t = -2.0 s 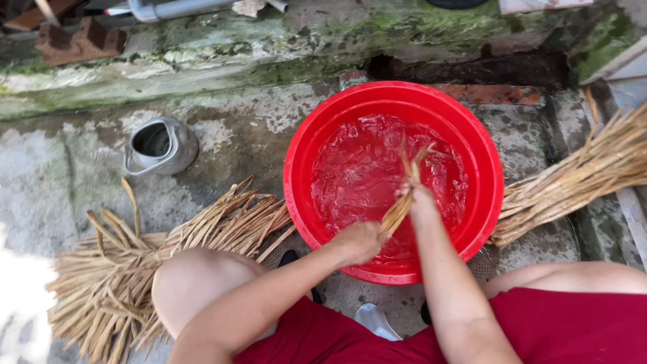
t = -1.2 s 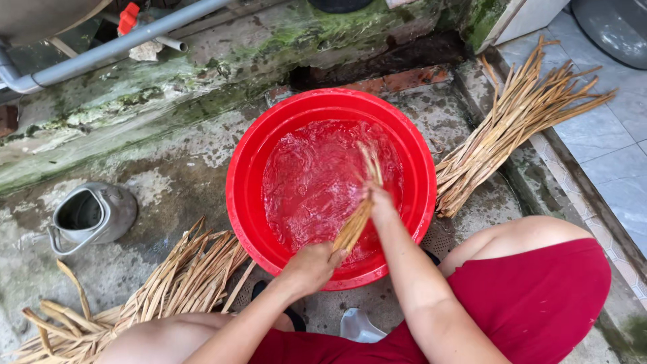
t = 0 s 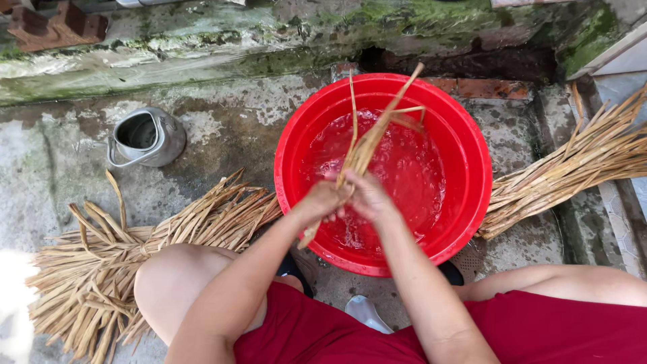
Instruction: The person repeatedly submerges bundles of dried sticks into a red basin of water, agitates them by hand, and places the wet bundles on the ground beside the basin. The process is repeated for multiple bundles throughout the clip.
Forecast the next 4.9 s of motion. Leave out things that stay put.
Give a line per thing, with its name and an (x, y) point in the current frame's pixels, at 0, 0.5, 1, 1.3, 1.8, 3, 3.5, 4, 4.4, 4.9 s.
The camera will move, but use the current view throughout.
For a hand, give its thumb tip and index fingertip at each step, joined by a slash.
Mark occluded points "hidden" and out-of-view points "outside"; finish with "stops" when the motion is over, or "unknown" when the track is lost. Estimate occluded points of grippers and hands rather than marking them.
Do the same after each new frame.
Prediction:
small bundle of dried stalks: (359, 157) (352, 156) (357, 156) (366, 160) (375, 168) (361, 168) (352, 143) (391, 191) (356, 142) (405, 203)
left hand: (347, 185)/(348, 200) (343, 171)/(350, 179) (367, 180)/(370, 181) (366, 201)/(365, 220) (322, 191)/(329, 190) (360, 221)/(353, 221) (293, 178)/(301, 185) (369, 246)/(357, 262) (311, 178)/(318, 179) (368, 242)/(366, 239)
right hand: (349, 171)/(341, 170) (451, 164)/(424, 160) (380, 177)/(355, 176) (355, 182)/(346, 178) (460, 171)/(434, 166) (345, 179)/(342, 179) (457, 170)/(427, 171) (382, 180)/(379, 179) (428, 161)/(399, 172) (417, 174)/(409, 172)

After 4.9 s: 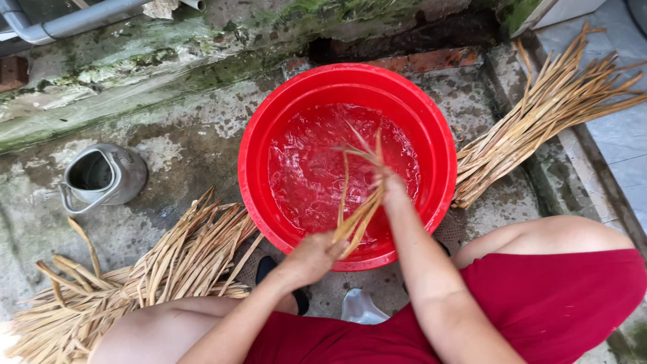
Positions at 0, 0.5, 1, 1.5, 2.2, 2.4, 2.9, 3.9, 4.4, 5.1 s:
small bundle of dried stalks: (374, 192) (312, 177) (366, 194) (358, 182) (363, 159) (362, 166) (368, 160) (375, 173) (350, 169) (351, 164)
left hand: (341, 241)/(341, 237) (321, 222)/(319, 226) (327, 221)/(331, 213) (346, 230)/(347, 234) (327, 203)/(324, 204) (314, 190)/(307, 199) (368, 211)/(365, 219) (366, 221)/(367, 224) (357, 222)/(354, 227) (359, 214)/(349, 204)
right hand: (383, 160)/(376, 159) (298, 190)/(295, 194) (418, 150)/(395, 148) (346, 176)/(346, 175) (330, 185)/(343, 175) (384, 163)/(387, 180) (344, 176)/(343, 180) (387, 148)/(372, 154) (330, 181)/(333, 174) (348, 183)/(346, 187)

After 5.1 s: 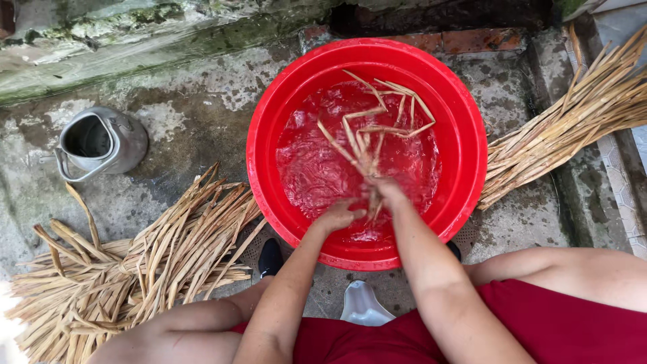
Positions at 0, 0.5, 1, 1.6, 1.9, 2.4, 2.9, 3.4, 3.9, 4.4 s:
small bundle of dried stalks: (366, 152) (356, 149) (358, 160) (385, 117) (362, 137) (352, 144) (384, 165) (387, 120) (356, 127) (349, 163)
left hand: (371, 208)/(360, 194) (355, 180)/(350, 182) (305, 123)/(309, 121) (315, 154)/(320, 162) (325, 168)/(323, 184) (360, 168)/(366, 172) (286, 137)/(293, 134) (302, 164)/(307, 161) (351, 171)/(342, 175) (331, 131)/(337, 124)
right hand: (362, 172)/(359, 177) (329, 201)/(324, 199) (403, 192)/(401, 197) (375, 164)/(377, 161) (345, 194)/(342, 197) (343, 201)/(345, 206) (480, 191)/(466, 186) (397, 166)/(401, 157) (380, 174)/(379, 185) (386, 197)/(383, 198)

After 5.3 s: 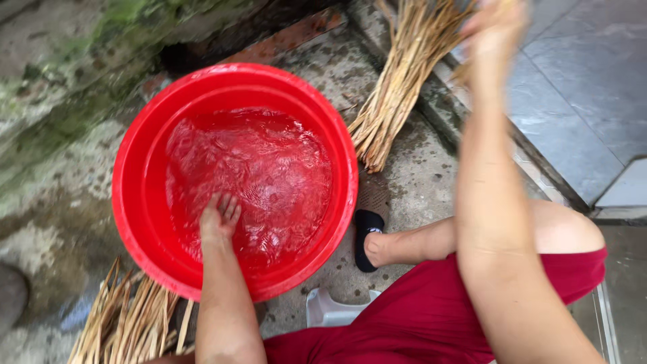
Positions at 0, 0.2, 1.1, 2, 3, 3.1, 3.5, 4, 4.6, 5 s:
small bundle of dried stalks: (480, 35) (408, 79) hidden hidden hidden hidden hidden hidden hidden hidden
small bundle of dried stalks: hidden hidden hidden hidden (87, 214) (129, 188) (170, 174) (198, 162) (198, 173) (194, 158)
left hand: (213, 192)/(219, 188) (214, 202)/(218, 200) (134, 201)/(126, 194) (128, 339)/(77, 355) (135, 206)/(147, 178) (169, 199)/(175, 164) (238, 207)/(236, 214) (244, 192)/(235, 195) (250, 199)/(267, 207) (261, 206)/(258, 208)
right hand: (495, 10)/(485, 17) (382, 116)/(379, 121) (301, 125)/(306, 107) (274, 204)/(274, 197) (294, 156)/(290, 151) (310, 145)/(308, 139) (245, 212)/(256, 185) (247, 195)/(249, 195) (261, 223)/(263, 223) (250, 211)/(250, 220)

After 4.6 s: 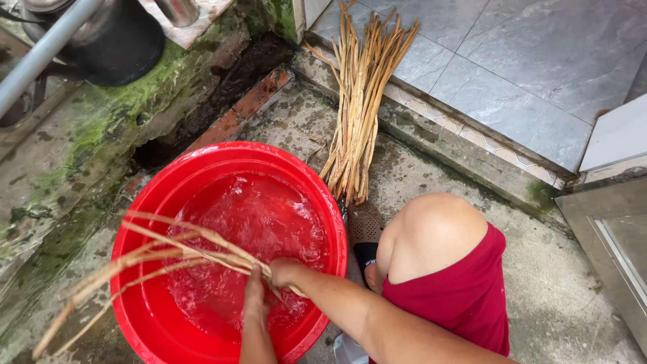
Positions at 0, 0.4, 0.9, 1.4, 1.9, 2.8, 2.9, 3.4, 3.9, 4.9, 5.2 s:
small bundle of dried stalks: (197, 253) (190, 240) (213, 239) (219, 239) (287, 227) (192, 243) (196, 238) (259, 245) (269, 233) (230, 243) (274, 224)
left hand: (253, 262)/(271, 264) (265, 266)/(263, 267) (275, 260)/(271, 262) (289, 268)/(281, 260) (276, 294)/(275, 288) (188, 305)/(192, 304) (218, 295)/(223, 301) (219, 317)/(220, 300) (296, 283)/(292, 293) (278, 276)/(278, 277) (308, 302)/(306, 298)
right hand: (269, 282)/(271, 282) (255, 275)/(258, 283) (270, 294)/(276, 290) (242, 276)/(241, 249) (283, 174)/(272, 180) (277, 182)/(255, 206) (217, 239)/(207, 257) (290, 176)/(282, 187) (264, 246)/(263, 248) (240, 280)/(238, 252) (274, 229)/(274, 231)

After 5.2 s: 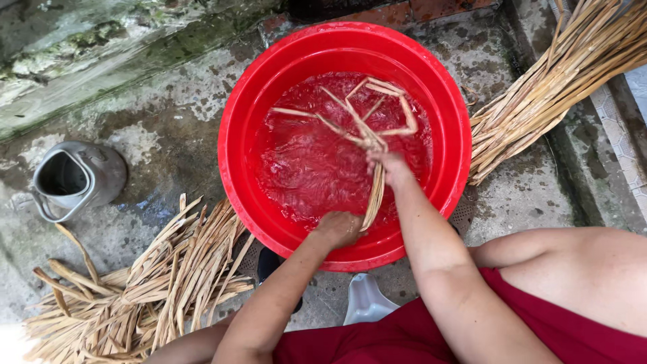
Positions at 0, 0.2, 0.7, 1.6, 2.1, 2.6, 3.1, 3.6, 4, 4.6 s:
small bundle of dried stalks: (374, 147) (362, 141) (325, 147) (323, 146) (360, 184) (329, 166) (323, 156) (334, 135) (291, 136) (303, 134)
left hand: (358, 233)/(357, 227) (338, 242)/(339, 213) (338, 140)/(330, 130) (322, 161)/(324, 169) (364, 192)/(357, 200) (338, 171)/(341, 183) (331, 161)/(339, 173) (342, 138)/(356, 149) (286, 137)/(274, 145) (311, 157)/(325, 159)
right hand: (370, 151)/(369, 153) (353, 137)/(345, 143) (320, 142)/(316, 141) (435, 112)/(400, 109) (377, 126)/(375, 122) (323, 147)/(322, 137) (406, 104)/(374, 110) (407, 94)/(373, 95) (365, 134)/(367, 135) (301, 166)/(303, 152)

